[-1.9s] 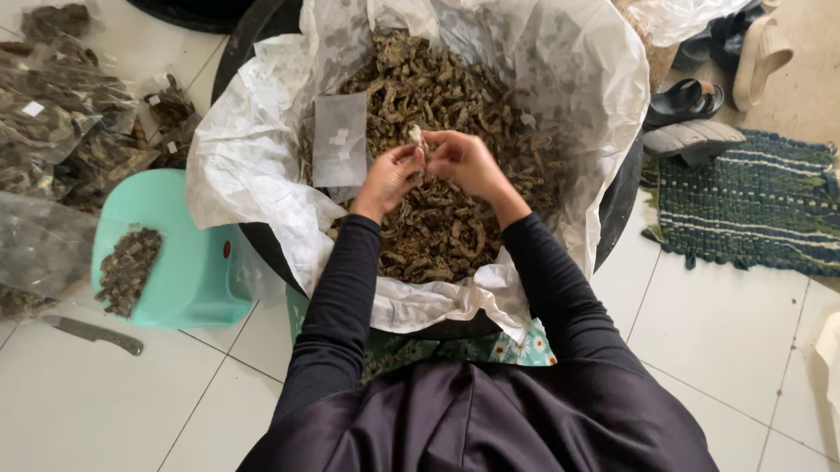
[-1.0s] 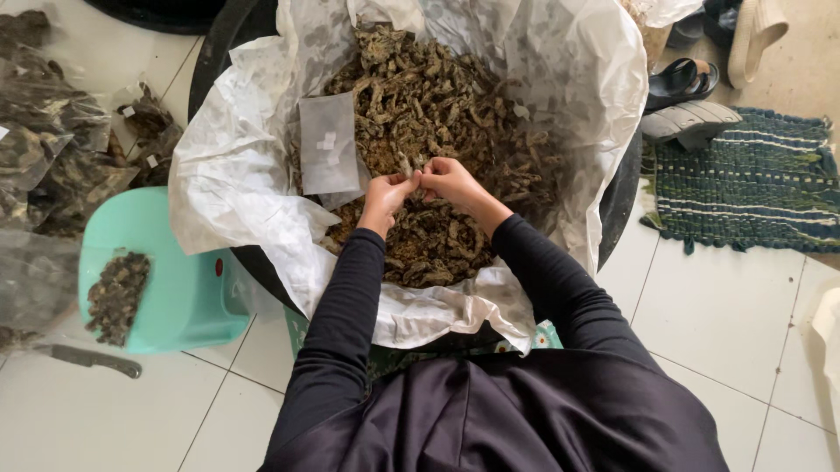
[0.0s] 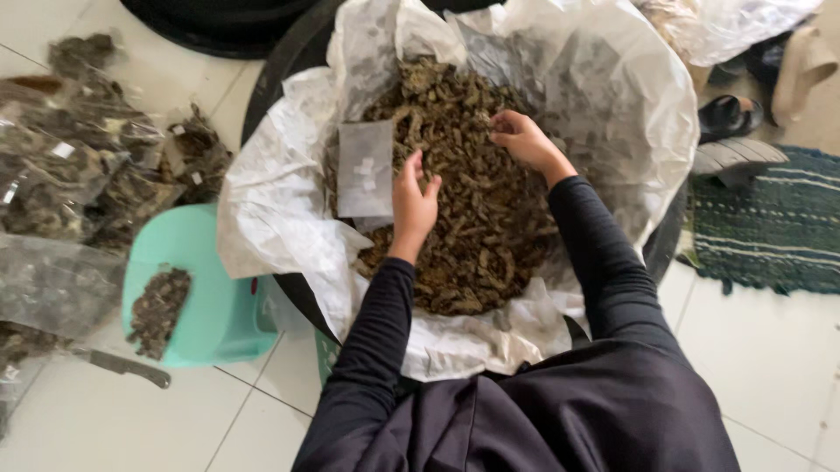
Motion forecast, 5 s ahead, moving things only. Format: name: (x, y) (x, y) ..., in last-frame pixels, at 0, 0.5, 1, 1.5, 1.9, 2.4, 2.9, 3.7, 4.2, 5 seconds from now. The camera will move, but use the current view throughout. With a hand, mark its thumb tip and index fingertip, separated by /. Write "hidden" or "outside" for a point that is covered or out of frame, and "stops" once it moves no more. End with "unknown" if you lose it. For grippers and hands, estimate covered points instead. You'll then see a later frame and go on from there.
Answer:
curved dried strip: hidden (453, 164) (449, 164) (490, 154) (452, 170) (453, 170) (459, 163) hidden hidden hidden
left hand: (441, 176)/(420, 150) (450, 178)/(444, 155) (440, 170)/(451, 173) (451, 184)/(420, 167) (460, 176)/(455, 171) (457, 182)/(454, 163) (455, 187)/(456, 176) (465, 198)/(452, 193) (423, 171)/(418, 162) (445, 181)/(433, 146)
right hand: (487, 131)/(486, 122) (465, 203)/(463, 163) (464, 192)/(457, 174) (485, 173)/(487, 154) (466, 193)/(463, 169) (471, 188)/(465, 166) (475, 181)/(471, 170) (474, 194)/(482, 184) (413, 70)/(400, 41) (469, 168)/(467, 155)

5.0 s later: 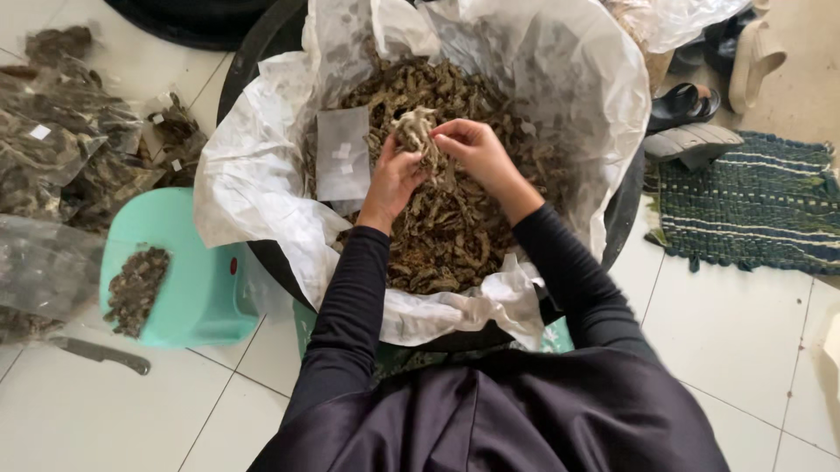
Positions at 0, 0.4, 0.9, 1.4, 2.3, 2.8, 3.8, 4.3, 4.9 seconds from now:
tangled clump of dried pieces: (413, 131) (417, 151) (415, 164) (416, 146) (416, 147) (418, 140) (398, 133) hidden hidden
left hand: (415, 153)/(405, 124) (429, 158)/(409, 144) (419, 168)/(403, 167) (424, 154)/(407, 142) (420, 157)/(407, 148) (420, 152)/(414, 143) (417, 150)/(415, 141) (427, 193)/(430, 179) (444, 161)/(439, 151)
right hand: (438, 140)/(436, 129) (427, 169)/(432, 147) (429, 166)/(432, 157) (431, 164)/(432, 147) (434, 162)/(429, 151) (456, 136)/(465, 121) (449, 137)/(444, 140) (452, 186)/(450, 156) (445, 157)/(435, 136)

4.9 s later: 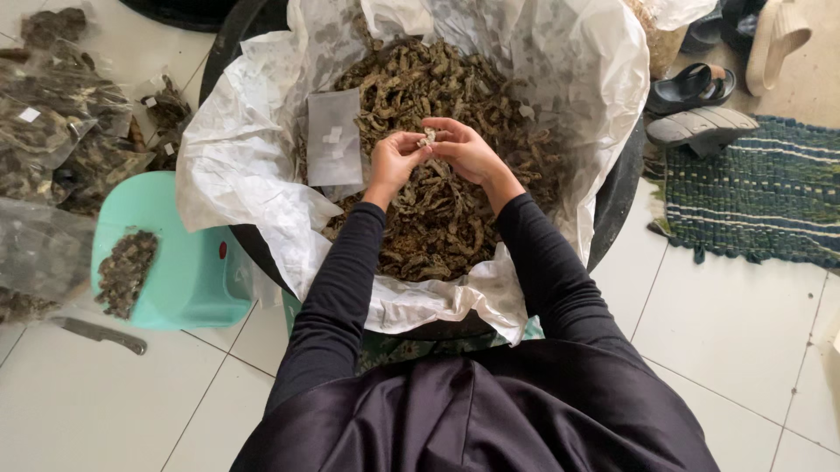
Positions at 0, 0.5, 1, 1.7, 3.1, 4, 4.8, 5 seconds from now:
small clear plastic bag: (333, 138) (333, 138) (333, 138) (333, 138) (350, 109) (380, 112) (480, 91) (424, 118)
left hand: (432, 145)/(428, 135) (404, 172)/(412, 133) (328, 354)/(313, 352) (332, 383)/(303, 387) (376, 106)/(364, 124) (386, 111)/(375, 122) (470, 175)/(464, 119) (382, 105)/(370, 89)
right hand: (432, 141)/(423, 119) (438, 142)/(449, 102) (431, 145)/(432, 121) (423, 155)/(421, 134) (398, 168)/(383, 150) (407, 154)/(394, 133) (473, 87)/(485, 54) (417, 121)/(418, 90)

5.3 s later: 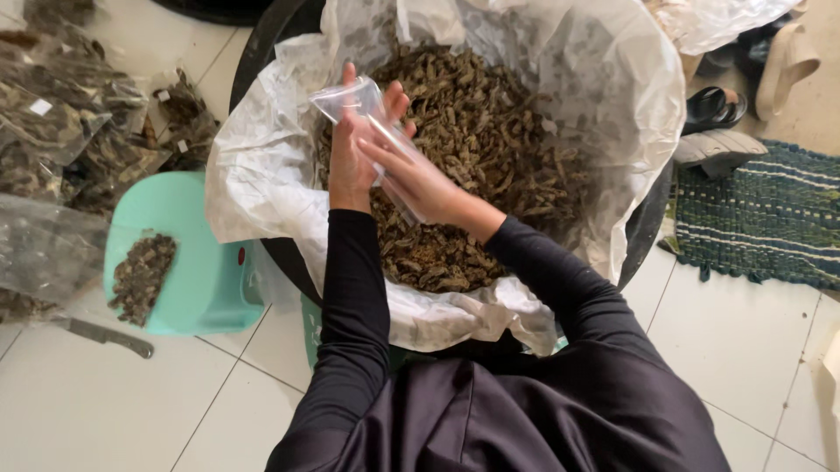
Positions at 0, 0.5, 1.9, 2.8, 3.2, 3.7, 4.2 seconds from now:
small clear plastic bag: (374, 138) (376, 120) (407, 116) (410, 117) (402, 115) (398, 114) (375, 112)
handful of dried pieces: hidden (447, 180) (485, 97) (440, 74) (426, 81) (420, 88) (369, 125)
left hand: (345, 123)/(348, 67) (307, 118)/(322, 131) (349, 128)/(391, 119) (350, 129)/(393, 121) (342, 130)/(380, 130) (339, 119)/(382, 104) (312, 134)/(364, 101)
right hand: (388, 182)/(365, 147) (421, 190)/(473, 166) (488, 135)/(468, 61) (440, 86)/(439, 60) (447, 73)/(441, 55) (455, 54)/(458, 16) (423, 148)/(425, 116)

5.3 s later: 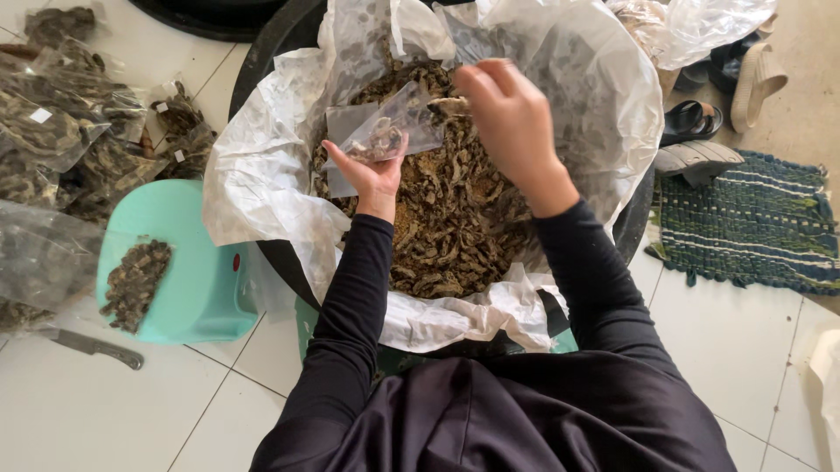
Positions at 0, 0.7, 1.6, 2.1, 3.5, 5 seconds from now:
left hand: (322, 144)/(358, 121) (336, 140)/(355, 119) (331, 129)/(348, 106) (330, 126)/(348, 106) (336, 127)/(348, 119) (325, 138)/(344, 114)
right hand: (468, 89)/(464, 77) (434, 140)/(431, 140) (419, 158)/(413, 142) (447, 162)/(434, 150) (456, 167)/(453, 155) (471, 124)/(477, 113)

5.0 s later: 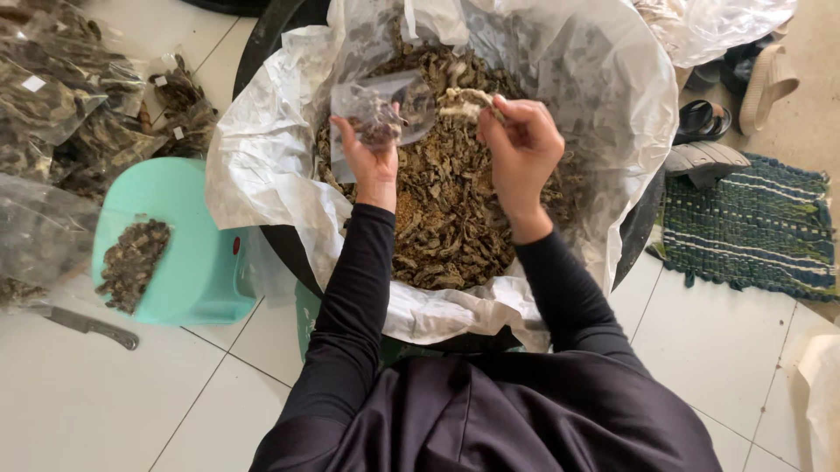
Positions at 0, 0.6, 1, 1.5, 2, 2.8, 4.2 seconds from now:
small clear plastic bag: (387, 111) (400, 112) (383, 109) (394, 112) (396, 116) (505, 160) (434, 139)
handful of dried pieces: (375, 126) (390, 127) (374, 122) (383, 123) (387, 128) (499, 163) hidden
long pale dried strip: (467, 104) (436, 111) (384, 113) (388, 106) hidden hidden hidden
left hand: (331, 121)/(351, 97) (353, 125)/(376, 109) (332, 115)/(350, 100) (342, 110)/(359, 94) (346, 116)/(365, 101) (434, 167)/(426, 160) (445, 163)/(416, 114)
right hand: (488, 114)/(495, 103) (449, 117)/(458, 102) (449, 130)/(466, 101) (466, 207)/(468, 177) (498, 125)/(500, 126) (530, 198)/(529, 149) (475, 162)/(470, 130)

